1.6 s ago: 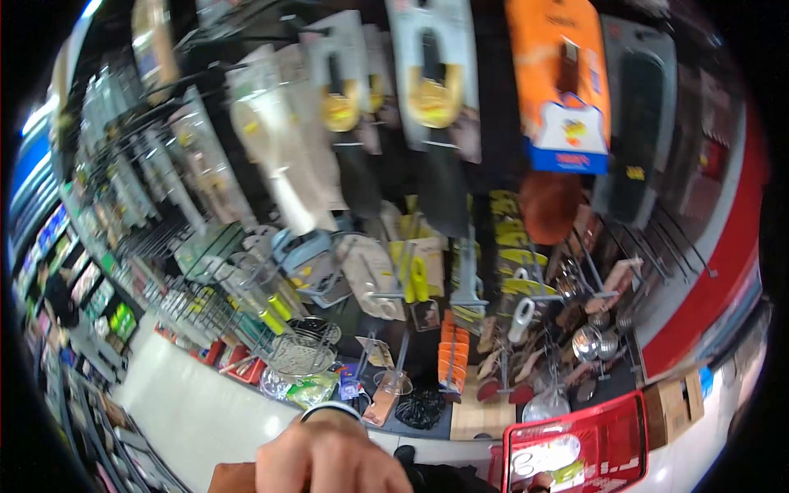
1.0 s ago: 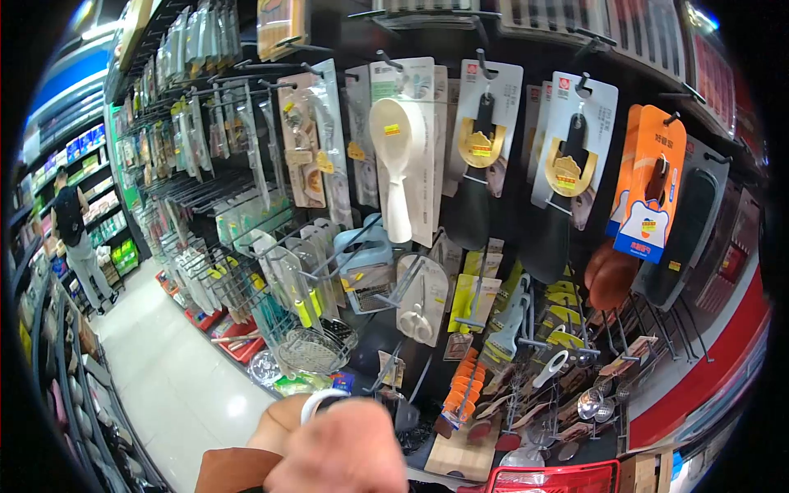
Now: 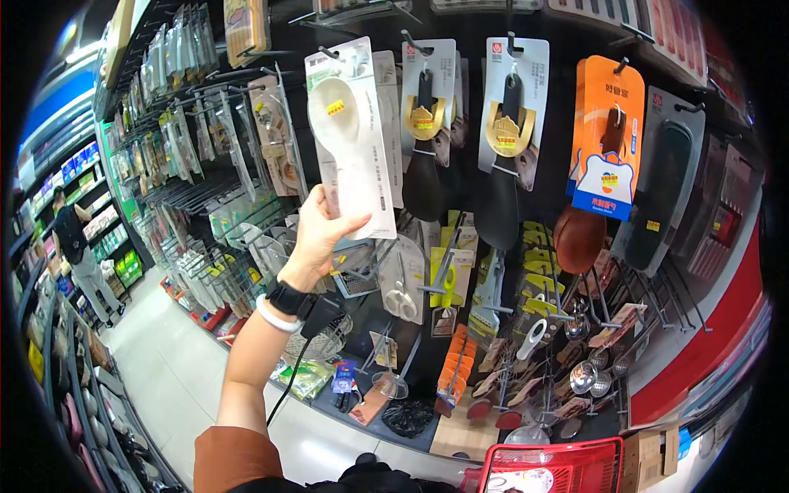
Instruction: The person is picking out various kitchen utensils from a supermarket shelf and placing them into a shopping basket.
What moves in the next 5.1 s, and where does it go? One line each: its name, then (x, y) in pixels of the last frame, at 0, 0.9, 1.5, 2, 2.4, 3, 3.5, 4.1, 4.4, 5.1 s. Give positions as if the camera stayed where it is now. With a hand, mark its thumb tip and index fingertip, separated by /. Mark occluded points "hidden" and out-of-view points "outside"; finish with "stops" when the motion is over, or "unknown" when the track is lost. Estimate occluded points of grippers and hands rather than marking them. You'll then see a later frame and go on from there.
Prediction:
white rice paddle on card: (349, 142) (519, 415) outside (524, 486) (520, 480) stops
packaged green-handled knife: (284, 276) (284, 276) (284, 276) (284, 276) (281, 273) (270, 288) (341, 366) (531, 455) outside outside
left hand: (367, 218)/(351, 185) (441, 447)/(461, 407) (415, 424)/(428, 403) (380, 383)/(381, 364) (309, 303)/(272, 287) (305, 313)/(277, 295) (367, 415)/(366, 372) (438, 457)/(458, 447) (418, 436)/(432, 424) (414, 435)/(424, 423)
right hand: outside (474, 448)/(496, 431) outside outside (522, 484)/(526, 480) (408, 434)/(412, 424) (348, 428)/(368, 392) (489, 480)/(512, 474) outside outside

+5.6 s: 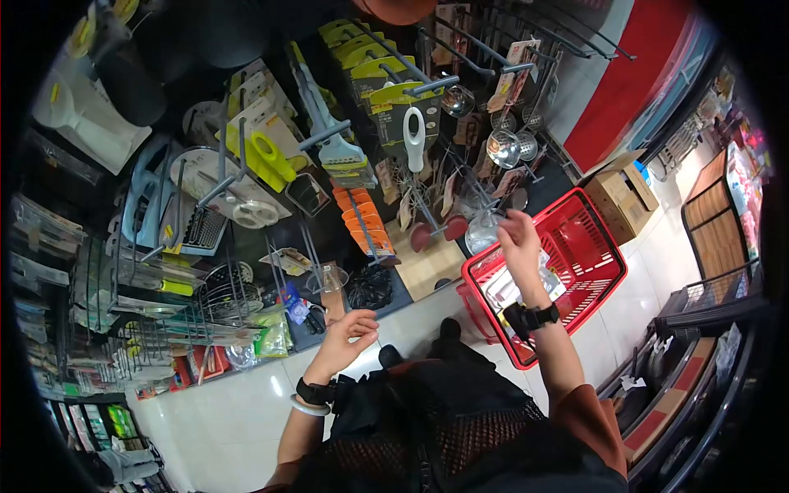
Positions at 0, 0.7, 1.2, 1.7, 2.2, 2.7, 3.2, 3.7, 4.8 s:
round perforated steel steamer plate: (231, 316) (231, 316) (231, 316) (231, 323) (225, 314) (228, 353) (321, 329) (484, 287) (578, 240)
left hand: (377, 336)/(375, 316) (325, 368)/(320, 350) (294, 378)/(284, 361) (234, 325)/(227, 310) (224, 331)/(225, 330) (226, 351)/(224, 350) (270, 351)/(266, 354) (384, 349)/(394, 323) (458, 323)/(460, 307)
right hand: (500, 229)/(509, 212) (364, 261)/(364, 244) (346, 315)/(344, 301) (367, 343)/(366, 330) (393, 355)/(396, 345) (374, 351)/(375, 338) (346, 352)/(350, 346) (516, 318)/(523, 307) (593, 241)/(594, 239)

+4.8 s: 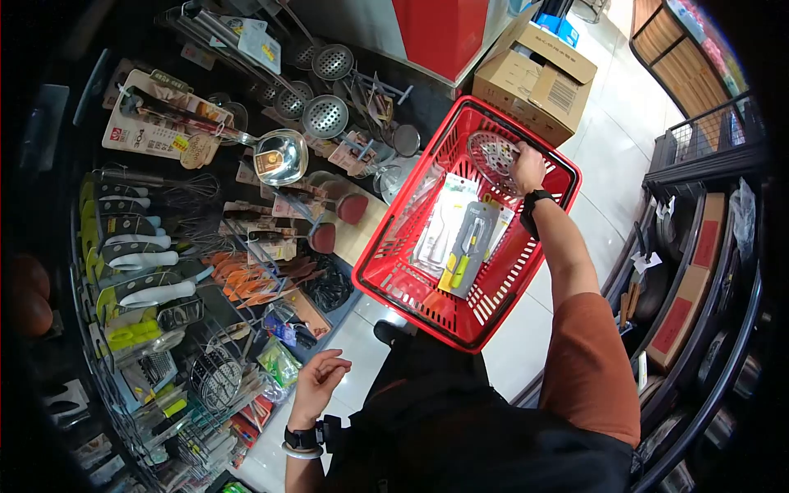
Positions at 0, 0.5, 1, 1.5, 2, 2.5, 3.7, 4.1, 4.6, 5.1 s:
dark wooden rice spoon on orange card: hidden hidden hidden hidden hidden (453, 178) (445, 233) (406, 251) stops
steel ladle with card label: (216, 133) (216, 133) (216, 133) (216, 133) (216, 133) (216, 133) (216, 133) (216, 133) (196, 161) (220, 347)
left hand: (343, 371)/(341, 352) (343, 360)/(340, 343) (113, 447)/(68, 418) unknown

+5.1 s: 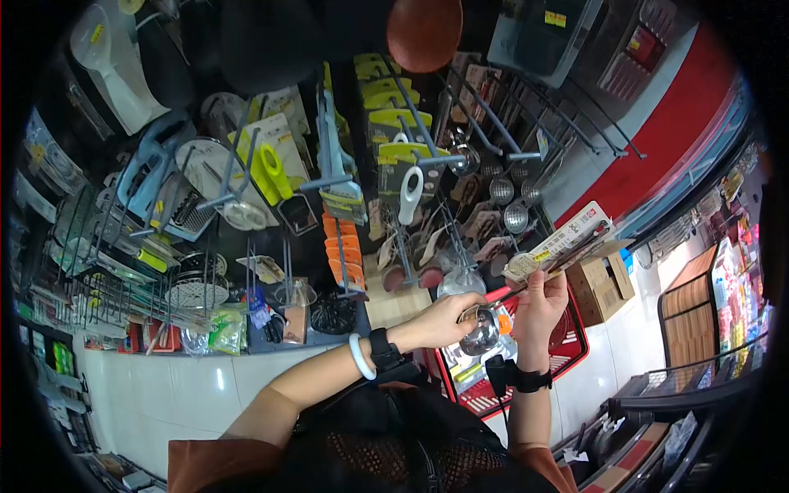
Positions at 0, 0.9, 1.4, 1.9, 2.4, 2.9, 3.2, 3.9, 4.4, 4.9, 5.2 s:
steel ladle with card label: (530, 274) (525, 358) (490, 359) (487, 346) stops
white-handled whisk on green card: (409, 195) (409, 195) (409, 195) (409, 195) (409, 195) (434, 223) (510, 305) (502, 365) stops
perforated steel skimmer: (518, 210) (518, 210) (518, 210) (518, 210) (518, 210) (518, 210) (518, 210) (518, 210) (518, 210) (526, 193) (531, 201)
left hand: (478, 324)/(486, 298) (403, 348)/(411, 337) (394, 347)/(398, 333) (368, 287)/(370, 269) (414, 225)/(383, 184) (432, 241)/(430, 211) (461, 324)/(471, 285) (386, 354)/(395, 340) (433, 348)/(442, 336) (433, 352)/(440, 340) (431, 332)/(440, 319)
right hand: (536, 271)/(538, 261) (510, 369)/(511, 369) (471, 363)/(470, 361) (473, 354)/(471, 353) (428, 269)/(439, 243) (410, 252)/(406, 248) (467, 301)/(464, 293) (485, 372)/(477, 373) (506, 326)/(513, 321) (529, 186)/(544, 178) (531, 193)/(529, 191)

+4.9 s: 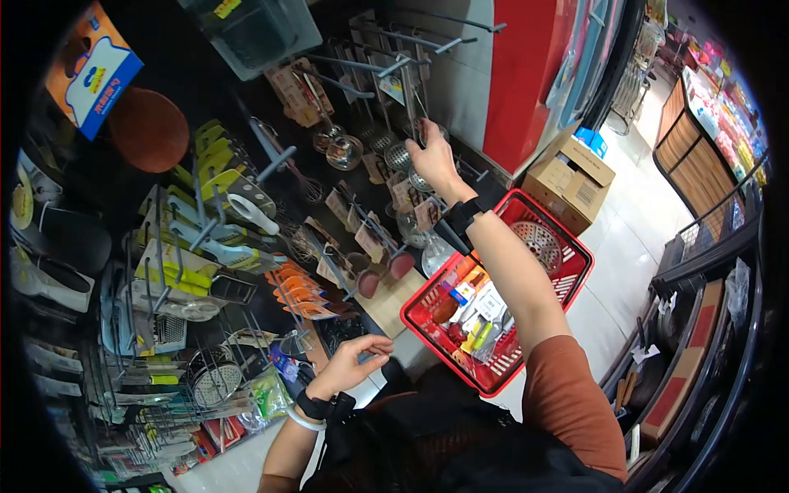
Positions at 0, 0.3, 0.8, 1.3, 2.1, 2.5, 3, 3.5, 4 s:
perforated steel skimmer: (418, 145) (421, 152) (455, 194) (512, 282) (488, 323) stops
wooden spatula on orange card: (314, 311) (314, 311) (314, 311) (314, 311) (314, 311) (314, 311) (314, 311) (338, 339) (354, 360)
left hand: (387, 358)/(390, 343) (372, 342)/(376, 325) (467, 166)/(470, 118) (420, 278)/(431, 243) (344, 353)/(343, 329) (309, 353)/(301, 332) (285, 326)/(274, 303) (311, 340)/(308, 337) (306, 356)/(301, 349)
right hand: (408, 140)/(424, 120) (412, 147)/(408, 146) (448, 187)/(442, 180) (513, 268)/(511, 267) (491, 316)/(499, 313) (367, 322)/(359, 307) (320, 313)/(320, 308) (344, 338)/(341, 335) (365, 375)/(359, 362)

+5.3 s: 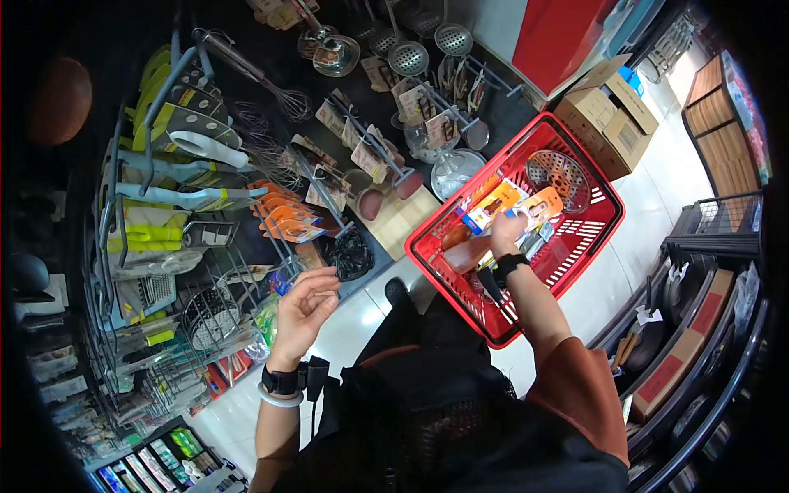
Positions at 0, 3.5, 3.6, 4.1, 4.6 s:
wooden spatula on orange card: (512, 226) (502, 230) (502, 230) (506, 229) (427, 294)
small metal strainer with beige card: hidden (565, 232) (544, 240) hidden hidden
left hand: (337, 300)/(338, 279) (405, 326)/(417, 297) (394, 325)/(401, 297) (390, 325)/(395, 299) (366, 340)/(365, 314)
right hand: (492, 195)/(507, 190) (529, 251)/(533, 247) (517, 252)/(518, 256) (512, 241)/(521, 230) (381, 182)/(394, 160)

